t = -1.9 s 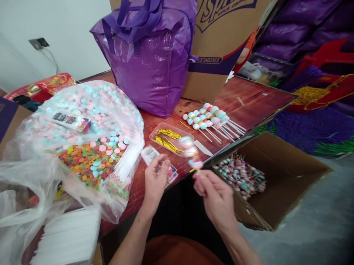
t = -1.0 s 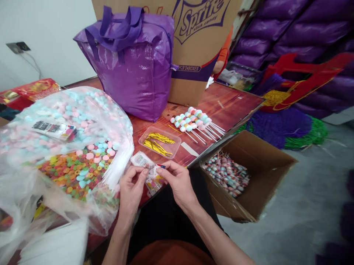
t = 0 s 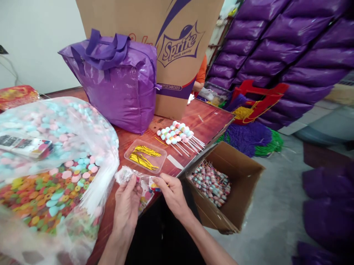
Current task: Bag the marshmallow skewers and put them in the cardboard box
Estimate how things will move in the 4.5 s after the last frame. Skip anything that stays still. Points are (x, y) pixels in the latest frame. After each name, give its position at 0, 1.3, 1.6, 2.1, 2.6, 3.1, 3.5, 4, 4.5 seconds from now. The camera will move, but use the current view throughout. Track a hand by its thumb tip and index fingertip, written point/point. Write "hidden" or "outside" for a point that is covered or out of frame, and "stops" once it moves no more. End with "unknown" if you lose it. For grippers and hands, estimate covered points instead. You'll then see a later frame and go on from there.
clear printed candy bag: (139, 180) (130, 174) (130, 179) (130, 177) (129, 178) (133, 178) (132, 179) stops
pastel marshmallow skewer: hidden (162, 181) (159, 187) (162, 183) (155, 188) (153, 187) (150, 190) stops
left hand: (139, 175)/(134, 177) (124, 170)/(125, 173) (123, 172)/(125, 173) (122, 171)/(124, 176) (122, 173)/(122, 177) (127, 173)/(128, 174) (126, 174)/(126, 174) (127, 174)/(127, 177) (128, 174)/(130, 175)
right hand: (155, 176)/(166, 190) (182, 191)/(179, 193) (180, 192)/(177, 197) (183, 191)/(179, 193) (177, 200)/(172, 201) (169, 199)/(168, 208) (167, 202)/(164, 208) (166, 198)/(165, 207) (171, 196)/(170, 205)

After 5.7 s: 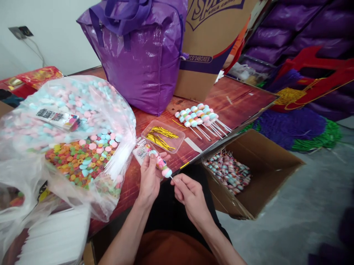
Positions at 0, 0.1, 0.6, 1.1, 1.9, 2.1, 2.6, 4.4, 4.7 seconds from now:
clear printed candy bag: (153, 155) (154, 153) (151, 155) (151, 154) (152, 152) (153, 153) (146, 154) (160, 148) (160, 148)
pastel marshmallow skewer: (161, 164) (161, 162) (158, 161) (155, 158) (152, 152) (153, 152) (146, 154) (160, 148) (160, 148)
left hand: (155, 153)/(158, 154) (158, 155)/(161, 156) (156, 153)/(161, 158) (160, 156)/(164, 158) (161, 157)/(163, 158) (163, 161)/(168, 163) (157, 166)/(161, 159) unknown
right hand: (174, 177)/(171, 186) (172, 175)/(170, 183) (175, 173)/(173, 179) (170, 173)/(165, 175) (168, 180)/(169, 191) (166, 179)/(166, 188) (160, 165)/(162, 180) (161, 164)/(159, 166) (162, 165)/(160, 169)

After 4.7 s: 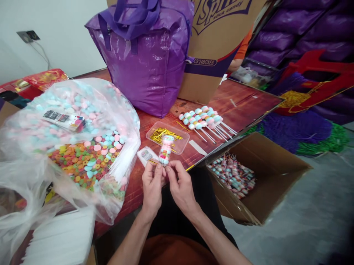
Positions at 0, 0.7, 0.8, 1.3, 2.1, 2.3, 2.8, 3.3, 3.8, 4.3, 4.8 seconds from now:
clear printed candy bag: (166, 150) (175, 154) (175, 156) (170, 152) (194, 164) (201, 166) hidden hidden hidden hidden hidden
pastel marshmallow skewer: (166, 150) (175, 154) (175, 156) (170, 152) (195, 165) (201, 166) hidden hidden hidden hidden hidden
gold twist tie: (161, 163) (170, 171) (170, 172) (171, 168) (206, 184) (209, 187) hidden hidden hidden hidden hidden
clear printed candy bag: hidden hidden hidden hidden (158, 166) (158, 166) (158, 165) (203, 165) (207, 165) (200, 150) (195, 143)
left hand: (163, 164)/(161, 172) (169, 170)/(170, 170) (170, 170)/(170, 169) (173, 168)/(169, 170) (208, 182)/(209, 185) (209, 184)/(206, 188) (158, 163)/(153, 165) (195, 167)/(190, 174) (208, 162)/(201, 165) (196, 145)/(186, 149) (188, 138)/(181, 146)
right hand: (168, 167)/(166, 171) (171, 171)/(175, 176) (172, 170)/(175, 176) (176, 171)/(168, 172) (212, 186)/(205, 191) (210, 192)/(204, 197) (224, 175)/(217, 175) (200, 169)/(198, 172) (218, 167)/(214, 177) (216, 153)/(213, 166) (209, 141)/(207, 154)

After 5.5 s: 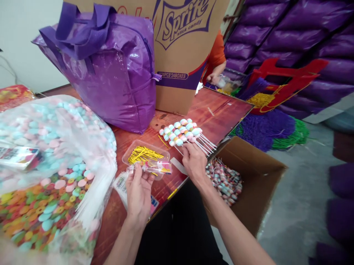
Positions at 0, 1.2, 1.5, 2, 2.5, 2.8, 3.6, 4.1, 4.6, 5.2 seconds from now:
clear printed candy bag: (152, 169) (160, 177) (158, 178) (148, 179) (120, 181) (107, 175) (112, 172) (113, 171) (141, 171) (148, 179)
pastel marshmallow skewer: hidden (167, 179) (158, 177) (147, 175) (121, 180) (109, 174) (114, 171) (115, 170) (142, 169) (149, 177)
gold twist tie: hidden hidden hidden hidden hidden hidden hidden hidden (140, 188) (149, 200)
left hand: (140, 161)/(141, 163) (160, 171)/(160, 170) (164, 176)/(165, 176) (155, 183)/(159, 180) (134, 197)/(140, 186) (119, 190)/(120, 199) (118, 188)/(119, 194) (118, 185)/(115, 186) (139, 189)/(137, 191) (150, 196)/(146, 200)
right hand: (185, 148)/(181, 149) (190, 197)/(186, 202) (178, 195)/(175, 201) (163, 201)/(165, 213) (136, 196)/(140, 216) (138, 167)/(136, 174) (145, 154)/(143, 152) (150, 155)/(147, 155) (140, 187)/(144, 194) (149, 197)/(155, 200)

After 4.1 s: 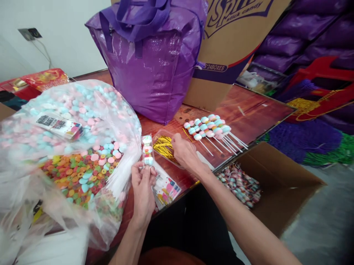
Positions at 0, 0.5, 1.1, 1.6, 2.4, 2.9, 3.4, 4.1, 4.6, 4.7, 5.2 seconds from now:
clear printed candy bag: (148, 151) (174, 155) (183, 162) (192, 163) (192, 161) (214, 182) (244, 187) hidden hidden hidden hidden
pastel marshmallow skewer: (148, 151) (174, 155) (183, 162) (192, 163) (192, 163) (214, 184) (244, 187) hidden hidden hidden hidden
gold twist tie: hidden (171, 171) (182, 183) (186, 180) (190, 185) (228, 209) hidden hidden hidden hidden hidden
clear printed candy bag: hidden hidden hidden hidden (162, 178) (162, 178) (165, 177) (190, 180) (186, 174) (187, 175) (182, 173)
left hand: (151, 165)/(146, 166) (171, 172)/(168, 174) (185, 178)/(178, 183) (187, 179)/(185, 177) (191, 172)/(196, 175) (226, 202)/(228, 215) (180, 184)/(179, 177) (186, 179)/(184, 181) (193, 173)/(188, 173) (193, 173)/(187, 178) (181, 168)/(176, 173)
right hand: (177, 144)/(173, 144) (171, 170)/(174, 178) (184, 179)/(187, 184) (186, 177)/(186, 181) (199, 181)/(196, 189) (237, 208)/(229, 217) (258, 210)/(252, 210) (192, 185)/(192, 190) (203, 181)/(200, 186) (202, 179)/(200, 183) (205, 172)/(210, 190)

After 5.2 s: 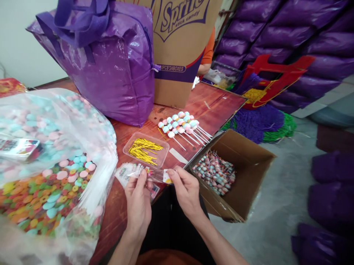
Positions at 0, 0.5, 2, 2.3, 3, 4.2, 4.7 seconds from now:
clear printed candy bag: (149, 174) (152, 168) (138, 169) stops
left hand: (148, 169)/(146, 175) (143, 162)/(140, 167) (126, 164)/(128, 168) unknown
right hand: (171, 169)/(178, 185) (177, 148)/(179, 162) (197, 190)/(191, 190) (200, 187)/(196, 187) (197, 192)/(192, 191) (196, 191)/(193, 195) (198, 189)/(196, 193)

